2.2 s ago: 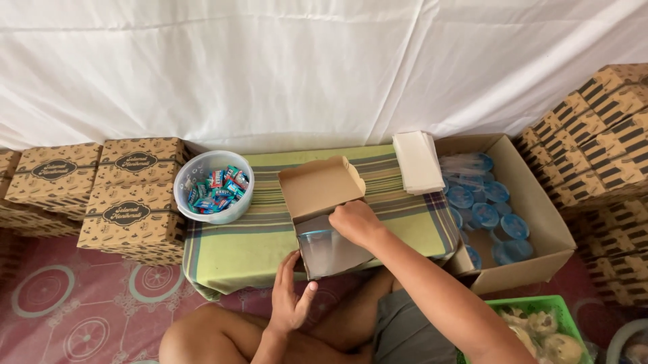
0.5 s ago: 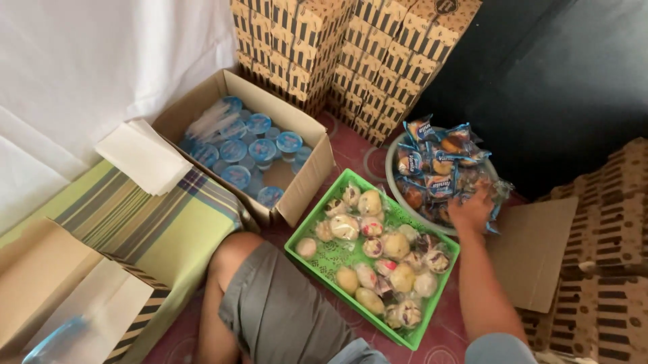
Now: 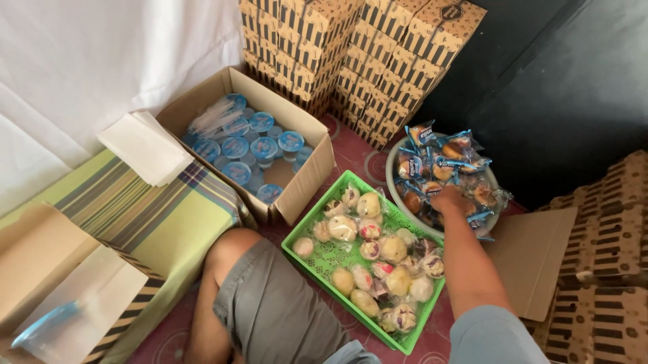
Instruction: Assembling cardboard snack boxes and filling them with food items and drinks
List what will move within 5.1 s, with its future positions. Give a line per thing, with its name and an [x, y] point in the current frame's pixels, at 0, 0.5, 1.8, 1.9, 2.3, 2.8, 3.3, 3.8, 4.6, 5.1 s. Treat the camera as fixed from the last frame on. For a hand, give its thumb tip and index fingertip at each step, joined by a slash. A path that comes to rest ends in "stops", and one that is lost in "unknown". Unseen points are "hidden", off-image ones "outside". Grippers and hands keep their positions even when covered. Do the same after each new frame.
Susu Vanila bun packet: [461, 202] [453, 158] outside outside outside outside outside outside outside outside
right hand: [433, 192]/[450, 191] [446, 168]/[467, 157] outside outside outside/[169, 361] outside/[161, 355] [168, 359]/[167, 358] [164, 354]/[163, 358] [167, 351]/[167, 355] [166, 349]/[164, 350]

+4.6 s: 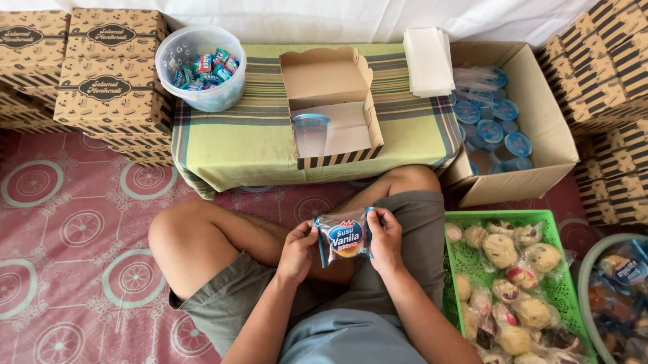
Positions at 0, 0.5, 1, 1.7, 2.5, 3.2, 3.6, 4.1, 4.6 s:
Susu Vanila bun packet: [343, 237] [342, 234] [341, 237] [342, 241] [324, 226] [330, 233] [330, 233] [332, 232] [340, 222]
left hand: [317, 226]/[323, 224] [315, 223]/[321, 223] [309, 222]/[318, 222] [314, 225]/[319, 230] [291, 217]/[300, 219] [335, 236]/[328, 234] [335, 234]/[328, 232] [335, 235]/[329, 229] [314, 226]/[317, 229]
right hand: [369, 211]/[365, 213] [368, 209]/[367, 209] [366, 210]/[360, 213] [360, 210]/[356, 212] [353, 221]/[350, 221] [342, 226]/[339, 221] [349, 221]/[350, 216] [355, 220]/[357, 217] [365, 214]/[366, 215]

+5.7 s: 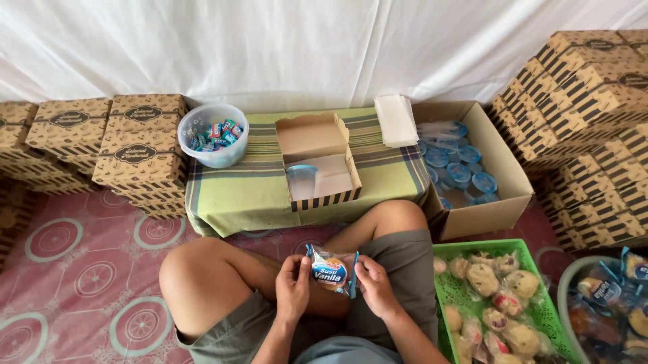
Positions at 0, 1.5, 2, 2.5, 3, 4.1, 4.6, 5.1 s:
Susu Vanila bun packet: [331, 270] [327, 174] [327, 175] [331, 182] [330, 180] [331, 184] [343, 182] [340, 183]
left hand: [307, 262]/[310, 260] [309, 164]/[299, 170] [318, 173]/[315, 158] [325, 203]/[318, 170] [322, 202]/[320, 171] [321, 201]/[322, 174] [342, 201]/[336, 168] [343, 199]/[340, 173]
right hand: [355, 268]/[349, 264] [344, 155]/[350, 156] [337, 163]/[344, 163] [338, 172]/[347, 168] [340, 173]/[337, 157] [354, 181]/[336, 158] [348, 164]/[354, 165] [349, 161]/[353, 167]

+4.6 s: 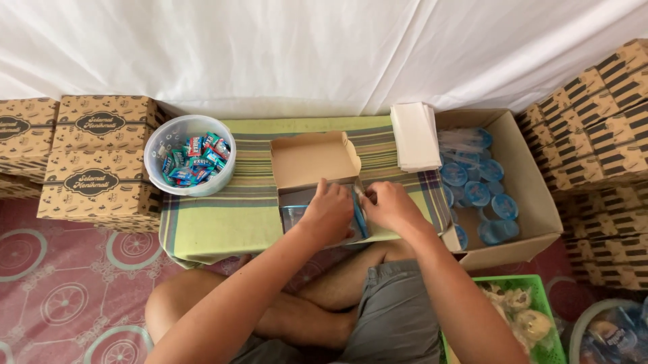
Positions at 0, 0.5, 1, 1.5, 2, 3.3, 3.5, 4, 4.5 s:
Susu Vanila bun packet: [353, 214] [350, 216] [355, 216] [354, 212] [338, 217] [353, 219] [352, 219] [349, 212] [350, 214]
left hand: [351, 237]/[346, 196] [353, 237]/[350, 203] [349, 230]/[346, 207] [350, 232]/[344, 206] [330, 234]/[322, 215] [351, 228]/[346, 209] [349, 228]/[346, 204] [349, 232]/[338, 206] [349, 228]/[344, 204]
right hand: [361, 199]/[368, 197] [363, 196]/[367, 201] [362, 212]/[371, 195] [362, 217]/[373, 188] [356, 223]/[344, 195] [363, 217]/[369, 199] [366, 219]/[369, 199] [355, 226]/[366, 222] [358, 227]/[371, 221]

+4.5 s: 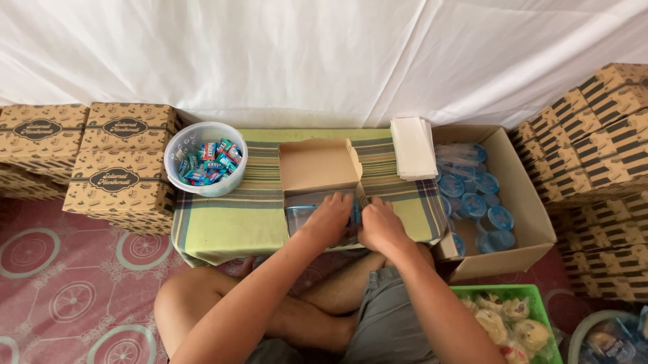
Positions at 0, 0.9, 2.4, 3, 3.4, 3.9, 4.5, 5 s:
Susu Vanila bun packet: [351, 217] [354, 220] [341, 232] stops
wrapped pink and white cupcake: hidden hidden hidden hidden outside [416, 341] [390, 325] [380, 326]
left hand: [350, 231]/[345, 207] [347, 228]/[348, 209] [285, 304]/[275, 289] [300, 318]/[275, 302] [306, 323]/[293, 302] [398, 340]/[406, 324] [363, 318]/[375, 307] [357, 316]/[380, 323]
right hand: [359, 229]/[371, 224] [365, 228]/[368, 226] [529, 358]/[543, 355] outside outside [436, 350]/[434, 332] [413, 325]/[409, 328] [407, 337]/[400, 316]

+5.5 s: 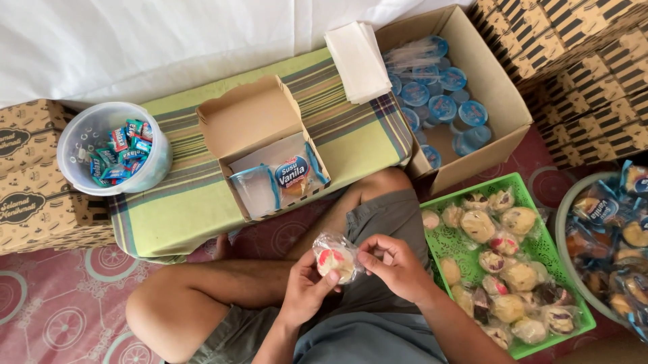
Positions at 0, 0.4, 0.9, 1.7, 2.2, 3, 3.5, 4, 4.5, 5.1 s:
wrapped pink and white cupcake: [335, 260] [348, 253] [347, 253] [342, 259] [358, 265] [359, 269] [366, 286] [374, 283] [377, 284] [382, 285]
left hand: [332, 272]/[336, 253] [332, 272]/[330, 260] [321, 267]/[321, 270] [317, 277]/[315, 276] [358, 268]/[366, 248] [311, 261]/[324, 243] [296, 275]/[317, 261] [318, 284]/[320, 285] [300, 272]/[308, 271] [316, 234]/[308, 252]
right hand: [362, 258]/[358, 257] [382, 242]/[378, 243] [385, 235]/[386, 231] [383, 249]/[387, 237] [377, 264]/[371, 254] [363, 272]/[356, 255] [369, 286]/[359, 270] [379, 282]/[368, 266] [381, 283]/[373, 267] [387, 289]/[378, 271]

